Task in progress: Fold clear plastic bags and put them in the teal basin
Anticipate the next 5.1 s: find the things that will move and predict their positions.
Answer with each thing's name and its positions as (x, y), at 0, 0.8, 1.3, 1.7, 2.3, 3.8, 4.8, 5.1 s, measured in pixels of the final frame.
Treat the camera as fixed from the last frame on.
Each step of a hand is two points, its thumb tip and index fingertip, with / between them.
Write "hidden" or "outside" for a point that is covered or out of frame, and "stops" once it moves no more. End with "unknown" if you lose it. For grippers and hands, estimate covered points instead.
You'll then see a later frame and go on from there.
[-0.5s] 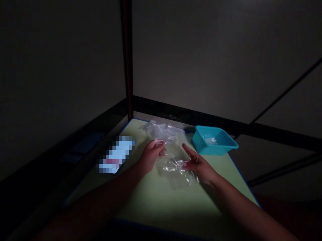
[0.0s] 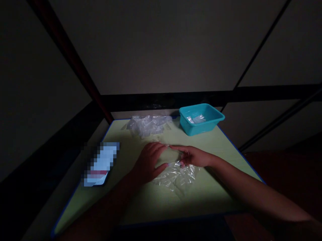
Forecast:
clear plastic bag: (171, 171) (164, 171) (162, 173) (162, 173) (160, 173) (163, 170) (157, 181) (159, 178)
left hand: (165, 164)/(167, 146) (165, 166)/(171, 158) (167, 178)/(163, 148) (166, 179)/(161, 149) (176, 192)/(177, 163) (172, 171)/(168, 150) (151, 219)/(155, 193) (161, 189)/(160, 165)
right hand: (180, 164)/(169, 147) (172, 189)/(163, 167) (174, 183)/(164, 158) (171, 182)/(166, 155) (173, 182)/(168, 157) (171, 176)/(168, 151) unknown

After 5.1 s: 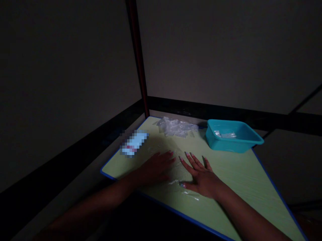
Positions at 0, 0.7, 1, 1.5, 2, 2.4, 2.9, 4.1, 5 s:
left hand: (171, 180)/(175, 161) (171, 189)/(176, 162) unknown
right hand: (181, 185)/(181, 160) (182, 190)/(181, 160) (182, 190)/(181, 161) (183, 194)/(181, 160) (184, 194)/(183, 160) (183, 195)/(183, 158) (184, 195)/(183, 158) (187, 197)/(184, 159) (185, 195)/(183, 159)

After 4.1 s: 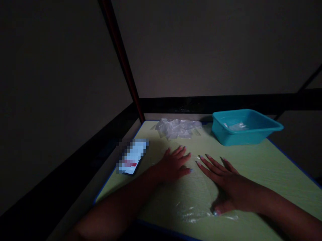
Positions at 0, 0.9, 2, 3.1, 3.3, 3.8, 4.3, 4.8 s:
clear plastic bag: (184, 186) (182, 185) (181, 186) (189, 181) (189, 183) (188, 187) (188, 184) (186, 182)
left hand: (192, 171)/(191, 153) (187, 169)/(185, 151) (170, 148)/(167, 146) (191, 179)/(190, 152) (190, 181)/(186, 153) (190, 174)/(192, 155) (186, 166)/(186, 149) (175, 150)/(172, 141)
right hand: (214, 215)/(197, 164) (211, 212)/(196, 164) (207, 173)/(205, 168) (205, 187)/(198, 157) (206, 201)/(196, 161) (204, 208)/(190, 169) (205, 195)/(196, 160) (204, 191)/(196, 160)

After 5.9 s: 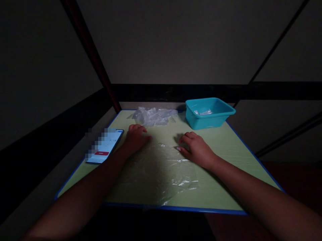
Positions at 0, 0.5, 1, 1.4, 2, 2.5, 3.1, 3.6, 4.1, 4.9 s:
clear plastic bag: (158, 170) (159, 168) (160, 165) (160, 167) (160, 167) (161, 167) (160, 166) (162, 166) (163, 165) (164, 159)
left hand: (150, 137)/(146, 132) (147, 133)/(147, 134) (151, 138)/(150, 139) (152, 152)/(152, 155) (155, 145)/(153, 146) (155, 150)/(152, 152) (154, 145)/(152, 146) (169, 163)/(169, 143) (166, 156)/(163, 138) (164, 158)/(161, 138)
right hand: (179, 148)/(180, 144) (181, 147)/(182, 146) (177, 146)/(176, 140) (173, 158)/(166, 147) (174, 151)/(171, 147) (172, 159)/(166, 145) (171, 160)/(165, 144) (171, 159)/(164, 143) (174, 154)/(170, 138) (171, 162)/(169, 140)

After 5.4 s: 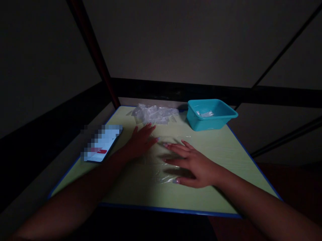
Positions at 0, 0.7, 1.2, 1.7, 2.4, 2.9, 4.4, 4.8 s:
left hand: (157, 138)/(155, 127) (161, 143)/(164, 139) (165, 159)/(165, 154) (166, 152)/(161, 157) (163, 150)/(160, 154) (160, 149)/(157, 152) (163, 159)/(165, 142) (165, 162)/(167, 143)
right hand: (176, 184)/(164, 161) (171, 179)/(162, 168) (173, 163)/(167, 159) (171, 164)/(175, 165) (176, 173)/(179, 164) (181, 162)/(182, 164) (179, 160)/(173, 153) (182, 162)/(174, 156)

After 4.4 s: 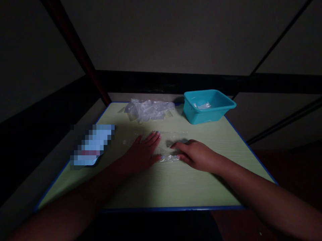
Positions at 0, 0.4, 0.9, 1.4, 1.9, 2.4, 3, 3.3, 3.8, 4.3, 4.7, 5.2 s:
clear plastic bag: (160, 147) (161, 148) (162, 147) (159, 145) (156, 143) (154, 142) (156, 145) (157, 148) (158, 149) (156, 148) (156, 148) (159, 150)
left hand: (161, 156)/(162, 138) (163, 159)/(164, 139) (163, 155)/(163, 134) (159, 145)/(154, 127) (152, 139)/(149, 127) (151, 141)/(146, 127) (161, 155)/(155, 133) (165, 157)/(159, 136) (161, 147)/(157, 130) (138, 132)/(134, 134) (134, 127)/(132, 128) (141, 132)/(140, 129)
right hand: (178, 156)/(171, 150) (181, 157)/(172, 152) (181, 151)/(176, 141) (168, 182)/(160, 156) (166, 179)/(157, 152) (172, 176)/(168, 148) (172, 170)/(167, 144) (169, 177)/(162, 152) (171, 169)/(166, 145) (174, 154)/(171, 136) (174, 153)/(175, 133) (174, 149)/(170, 133)

